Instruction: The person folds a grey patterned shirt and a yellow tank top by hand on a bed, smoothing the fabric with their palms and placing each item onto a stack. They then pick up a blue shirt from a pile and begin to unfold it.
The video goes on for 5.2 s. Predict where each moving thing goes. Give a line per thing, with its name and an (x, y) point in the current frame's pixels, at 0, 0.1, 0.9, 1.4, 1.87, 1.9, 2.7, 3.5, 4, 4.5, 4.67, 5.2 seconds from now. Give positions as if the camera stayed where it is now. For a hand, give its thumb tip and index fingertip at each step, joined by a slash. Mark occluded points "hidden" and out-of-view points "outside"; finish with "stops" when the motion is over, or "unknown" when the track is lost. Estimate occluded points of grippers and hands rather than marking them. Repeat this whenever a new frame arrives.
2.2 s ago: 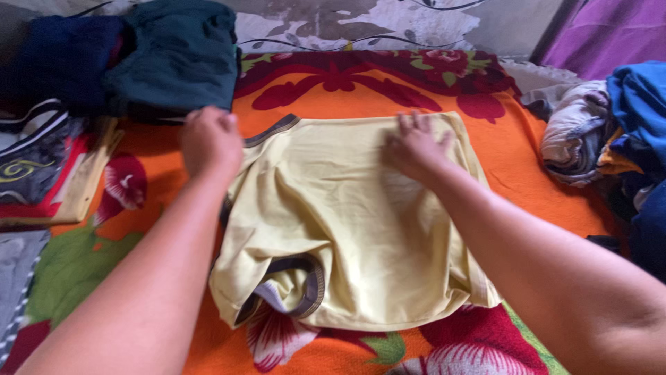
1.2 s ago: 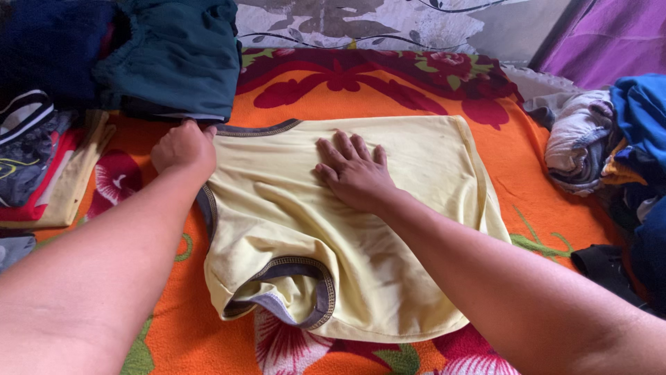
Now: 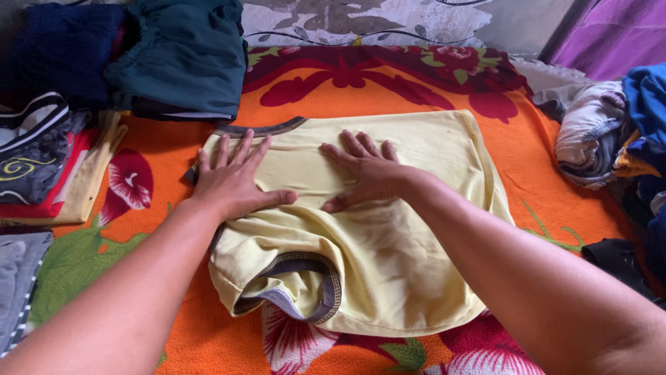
yellow tank top: (352, 221) (351, 222) (355, 224) (356, 225) (351, 221) (352, 221) (348, 214) (362, 227) (361, 231) (380, 203) (384, 197) (384, 203)
left hand: (295, 204)/(272, 136) (291, 212)/(273, 143) (258, 160)/(250, 162) (262, 163)/(243, 132) (292, 143)/(293, 128) (300, 143)/(302, 126) (328, 163)/(324, 136) (370, 258)/(326, 271) (327, 322)/(302, 280) (304, 208)/(290, 177) (310, 202)/(310, 177) (309, 211)/(306, 183)
right hand: (328, 217)/(323, 144) (335, 223)/(322, 145) (327, 184)/(326, 146) (297, 191)/(292, 152) (301, 173)/(297, 145) (304, 169)/(299, 143) (389, 163)/(398, 137) (485, 266)/(514, 287) (526, 276)/(514, 285) (585, 186)/(581, 177) (584, 162)/(579, 157) (606, 153)/(598, 136)

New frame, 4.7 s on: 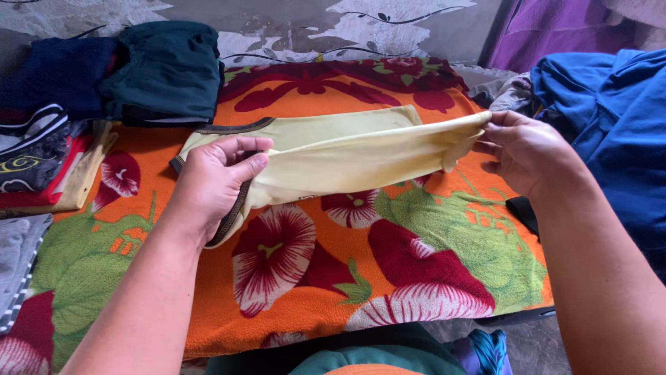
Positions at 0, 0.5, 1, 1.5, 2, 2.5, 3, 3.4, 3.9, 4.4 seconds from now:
yellow tank top: (331, 161) (328, 163) (329, 161) (329, 161) (332, 160) (327, 163) (314, 170) (313, 169) (314, 166) (331, 150)
left hand: (267, 161)/(267, 144) (269, 173)/(267, 152) (268, 161)/(264, 154) (266, 170)/(255, 166) (252, 163)/(245, 155) (265, 202)/(257, 184) (255, 227)/(236, 218) (225, 182)/(242, 195) (164, 185)/(170, 189) (198, 127)/(218, 121)
right hand: (485, 124)/(481, 121) (486, 109)/(479, 97) (492, 122)/(483, 102) (471, 112)/(473, 120) (464, 99)/(460, 105) (473, 109)/(467, 115) (456, 137)/(449, 146) (452, 142)/(445, 151) (468, 135)/(463, 144) (477, 114)/(457, 125)

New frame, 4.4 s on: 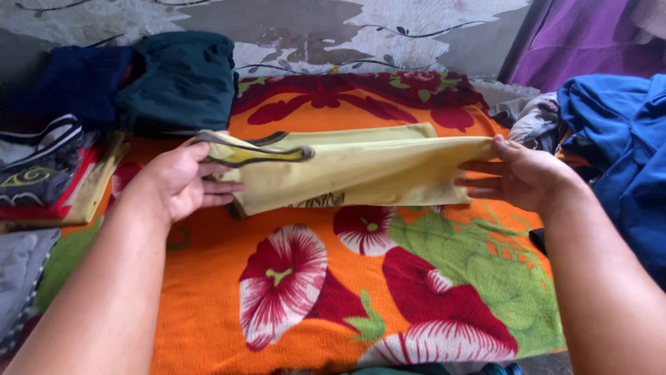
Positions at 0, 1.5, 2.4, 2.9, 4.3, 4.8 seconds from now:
yellow tank top: (343, 170) (372, 156) (352, 179) (355, 193) stops
left hand: (209, 144)/(229, 138) (259, 174)/(266, 162) (222, 214)/(219, 187) (310, 210)/(313, 197) (354, 199)/(344, 166) (354, 199)/(339, 163)
right hand: (499, 137)/(476, 146) (508, 195)/(500, 181) (512, 231)/(505, 218) (431, 230)/(415, 198) (475, 159)/(481, 158) (456, 148)/(471, 149)

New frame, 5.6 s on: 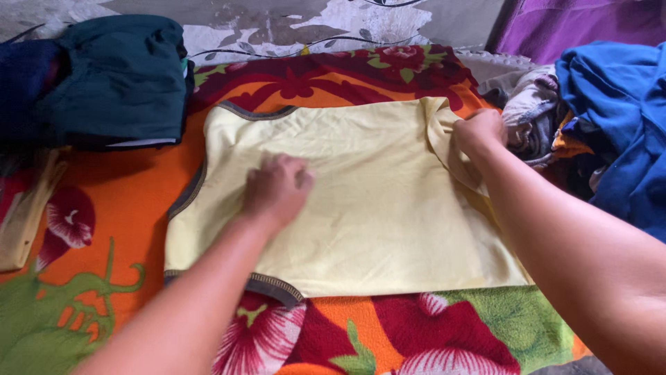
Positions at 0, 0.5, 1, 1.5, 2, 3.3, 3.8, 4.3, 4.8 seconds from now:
yellow tank top: (341, 196) (347, 209) (345, 206) (347, 206) (346, 202) (347, 204) (339, 200) (342, 207) (336, 209)
left hand: (310, 172)/(304, 168) (281, 132)/(265, 116) (282, 135)/(268, 125) (287, 133)/(267, 113) (277, 122)/(264, 116) (330, 137)/(324, 116) (292, 170)/(270, 142) (319, 243)/(301, 200) (172, 219)/(159, 240)
right hand: (459, 126)/(467, 125) (438, 117)/(451, 121) (441, 112)/(452, 117) (443, 111)/(457, 114) (454, 104)/(464, 108) (408, 128)/(418, 108) (440, 178)/(449, 154) (414, 243)/(418, 208) (362, 225)/(373, 193)

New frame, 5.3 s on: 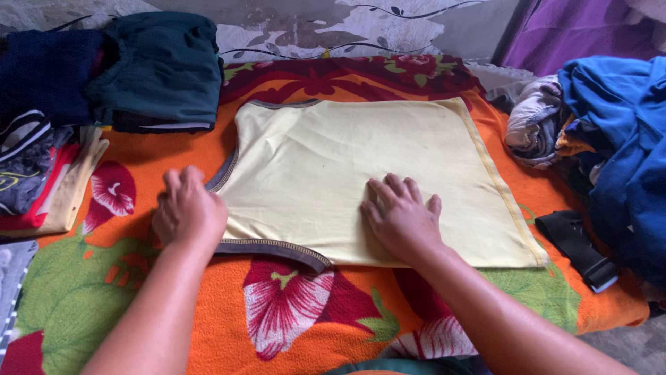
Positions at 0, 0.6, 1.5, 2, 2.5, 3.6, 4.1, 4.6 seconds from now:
yellow tank top: (354, 182) (350, 192) (347, 190) (350, 197) (347, 193) (353, 190) (354, 190) (360, 183)
left hand: (213, 194)/(202, 181) (257, 98)/(257, 100) (252, 119)/(257, 113) (298, 130)/(285, 99) (289, 132)/(277, 114) (284, 123)/(271, 105) (320, 132)/(313, 110) (340, 174)/(332, 148)
right hand: (366, 203)/(374, 182) (341, 140)/(338, 132) (345, 131)/(344, 124) (335, 119)/(332, 101) (311, 121)/(319, 119) (325, 120)/(320, 110) (390, 124)/(390, 107) (352, 180)/(354, 156)

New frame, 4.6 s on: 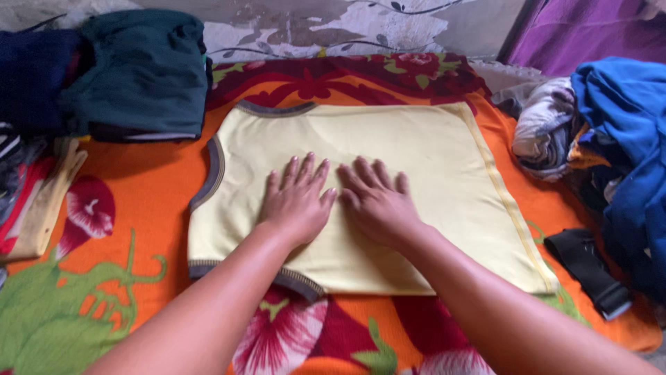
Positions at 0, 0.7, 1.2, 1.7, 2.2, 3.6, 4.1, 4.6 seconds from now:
yellow tank top: (356, 198) (357, 208) (355, 203) (349, 193) (355, 170) stops
left hand: (333, 189)/(325, 159) (322, 287)/(300, 234) (333, 295)/(330, 276) (218, 267)/(234, 251) (225, 188)/(214, 179) (232, 186)/(211, 184) (307, 187)/(306, 172) (288, 200)/(255, 160)
right hand: (347, 194)/(349, 167) (393, 317)/(393, 276) (465, 293)/(449, 278) (515, 267)/(512, 263) (501, 173)/(496, 176) (488, 179)/(502, 179) (400, 177)/(411, 163) (427, 199)/(431, 166)

